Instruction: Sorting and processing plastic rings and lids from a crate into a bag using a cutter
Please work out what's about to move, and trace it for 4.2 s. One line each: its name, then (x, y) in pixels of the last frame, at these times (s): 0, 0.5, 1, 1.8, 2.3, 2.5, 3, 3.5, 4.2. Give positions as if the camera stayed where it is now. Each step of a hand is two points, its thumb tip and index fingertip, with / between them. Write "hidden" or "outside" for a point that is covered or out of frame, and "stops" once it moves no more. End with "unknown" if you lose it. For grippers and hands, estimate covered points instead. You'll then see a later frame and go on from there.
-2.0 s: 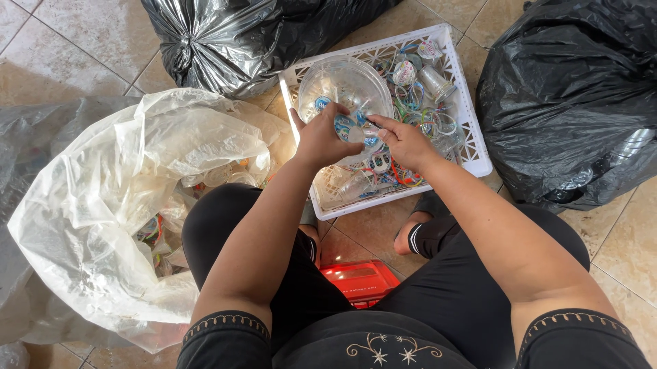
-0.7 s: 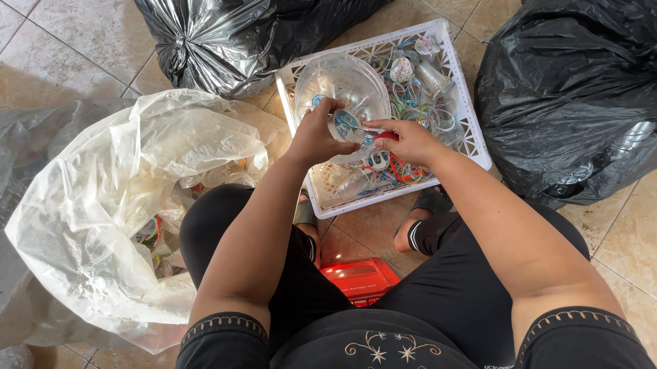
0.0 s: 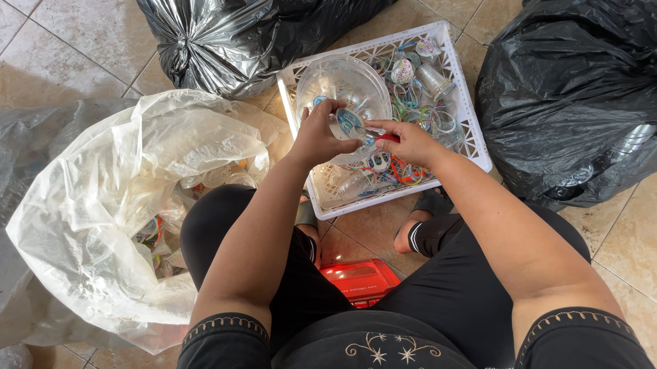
clear plastic cup: (347, 126) (347, 125) (345, 123) (348, 125) (348, 106) (354, 102) (345, 108) stops
blue printed film lid: (348, 121) (348, 120) (347, 118) (349, 122) (360, 95) (358, 90) (350, 100) (349, 101) (344, 102)
left hand: (358, 143)/(343, 107) (358, 144)/(343, 106) (357, 144)/(342, 106) (357, 145)/(347, 109) (359, 117)/(334, 92) (347, 113)/(338, 104) (343, 121)/(331, 121) (342, 124)/(330, 123) (340, 127)/(327, 123)
right hand: (377, 144)/(365, 124) (379, 145)/(368, 124) (379, 148)/(367, 124) (377, 144)/(368, 122) (380, 127)/(382, 103) (375, 133)/(379, 108) (364, 140)/(364, 113) (367, 139)/(370, 128) (370, 140)/(372, 129)

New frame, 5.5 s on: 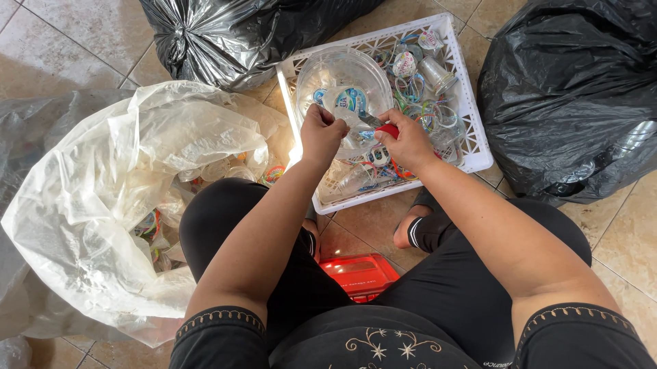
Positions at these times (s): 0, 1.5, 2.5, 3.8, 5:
red utility knife: (385, 128) (379, 144) (384, 134) (418, 145) (392, 125)
clear plastic cup: (348, 109) (340, 109) (348, 115) (325, 114) (354, 112)
blue printed film lid: (351, 100) (350, 104) (364, 123) (382, 97) hidden
left hand: (344, 126)/(331, 120) (336, 126)/(332, 129) (339, 128)/(336, 131) (309, 119)/(309, 111) (353, 132)/(340, 129)
right hand: (374, 133)/(377, 123) (375, 132)/(366, 119) (376, 130)/(369, 110) (400, 111)/(395, 98) (386, 122)/(377, 104)

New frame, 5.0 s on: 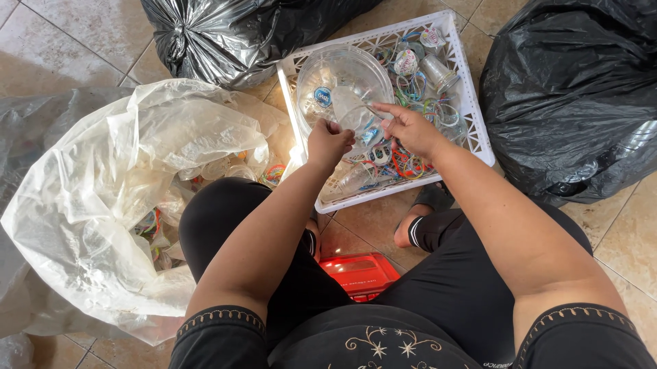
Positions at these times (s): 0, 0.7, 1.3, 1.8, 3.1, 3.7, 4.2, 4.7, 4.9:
red utility knife: (390, 125) (372, 136) (371, 135) (371, 135) (364, 129) (368, 134) (390, 130) (388, 125) (386, 125)
clear plastic cup: (352, 113) (336, 109) (344, 114) (344, 115) (335, 117) (337, 112) (321, 116) (345, 121) (353, 125)
left hand: (351, 132)/(338, 130) (348, 123)/(335, 133) (352, 128)/(338, 134) (347, 133)/(335, 134) (349, 135)/(341, 140) (335, 132)/(325, 130) (311, 130)/(304, 129) (336, 136)/(321, 121) (344, 138)/(328, 124)
right hand: (384, 122)/(375, 104) (366, 138)/(363, 110) (367, 139)/(362, 113) (369, 139)/(359, 122) (366, 139)/(358, 117) (373, 138)/(358, 122) (391, 129)/(376, 117) (371, 123)/(376, 116) (369, 121)/(373, 132)

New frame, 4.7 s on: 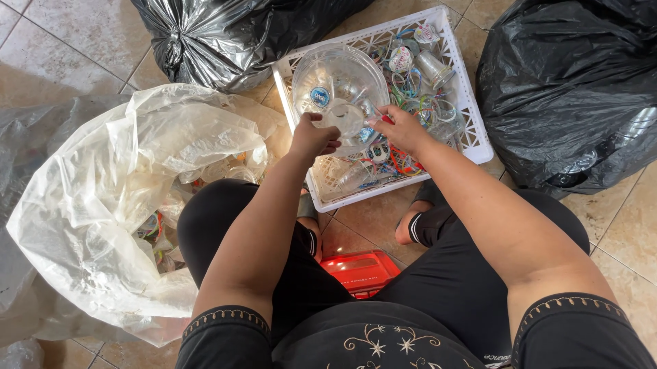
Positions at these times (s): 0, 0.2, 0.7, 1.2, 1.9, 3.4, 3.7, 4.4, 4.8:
red utility knife: (388, 121) (386, 121) (392, 117) (404, 152) hidden (464, 80) (426, 96) (429, 94) (435, 110)
clear plastic cup: (345, 119) (353, 122) (357, 123) (345, 108) (334, 122) (339, 93) (351, 99) (355, 97) (364, 108)
clear plastic cup: (351, 177) (351, 177) (351, 177) (351, 177) (347, 179) (412, 74) (384, 89) (372, 87) (382, 104)
left hand: (336, 134)/(321, 120) (344, 136)/(328, 122) (348, 134)/(334, 120) (351, 136)/(324, 109) (336, 146)/(313, 122) (341, 102)/(321, 96) (349, 114)/(332, 99) (344, 104)/(337, 90) (349, 109)/(343, 93)
right hand: (371, 120)/(375, 113) (368, 118)/(373, 129) (378, 119)/(381, 123) (383, 115)/(379, 126) (360, 177)/(368, 178) (445, 86)/(447, 86) (408, 102)/(410, 98) (400, 94)/(405, 85) (399, 114)/(400, 78)

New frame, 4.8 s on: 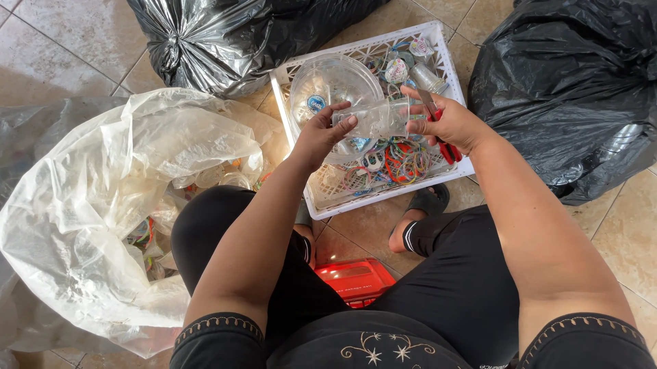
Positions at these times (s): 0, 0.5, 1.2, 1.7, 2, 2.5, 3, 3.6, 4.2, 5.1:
red utility knife: (438, 123) (412, 127) (430, 140) (430, 135) (438, 134) (476, 120) (490, 115) (456, 110) (407, 106) (437, 117)
clear plastic cup: (368, 119) (360, 128) (366, 118) (368, 117) (369, 111) (340, 184) (330, 177) hidden hidden hidden
clear plastic cup: (390, 117) (368, 128) (378, 117) (379, 117) (380, 110) (340, 184) (330, 177) hidden hidden hidden
left hand: (353, 119)/(347, 103) (336, 106)/(346, 111) (356, 124)/(350, 108) (350, 121)/(352, 104) (349, 116)/(350, 103) (336, 184)/(330, 161) (333, 193)/(319, 166) (346, 170)/(344, 160) (347, 182)/(348, 172) (342, 172)/(341, 164)
right hand: (404, 126)/(404, 90) (383, 133)/(385, 106) (397, 112)/(402, 104) (401, 111)/(403, 112) (413, 102)/(403, 103) (468, 94)/(468, 81) (468, 96)/(467, 94) (444, 124)/(443, 124) (399, 111)/(404, 114) (424, 107)/(428, 106)

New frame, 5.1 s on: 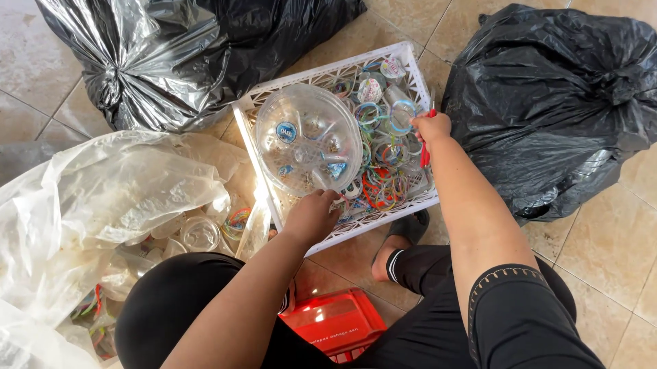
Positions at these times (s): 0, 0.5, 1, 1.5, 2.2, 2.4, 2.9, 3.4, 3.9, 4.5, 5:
red utility knife: (428, 131) (413, 121) (440, 119) (418, 159) (395, 190) (378, 182) (382, 178) (383, 169) (394, 170) stops
clear plastic cup: (400, 116) (388, 124) (404, 102) (369, 133) (344, 169) (335, 159) (338, 162) (342, 163) (348, 160) (341, 157) (339, 162)
left hand: (337, 211)/(335, 200) (338, 216)/(337, 205) (334, 214)/(333, 203) (353, 191)/(317, 147) (343, 179)/(323, 149) (346, 178)/(316, 152) (343, 188)/(330, 148) (339, 191)/(333, 150) (343, 185)/(324, 153) (328, 163)/(303, 155) (322, 158)/(302, 163)
right hand: (414, 122)/(418, 120) (404, 127)/(407, 129) (427, 106)/(430, 108) (399, 139)/(400, 141) (357, 183)/(367, 174) (350, 174)/(357, 173) (356, 172)/(363, 170) (357, 172)/(364, 166) (371, 159)/(374, 160) (363, 170)/(370, 169) (362, 176)/(368, 168)

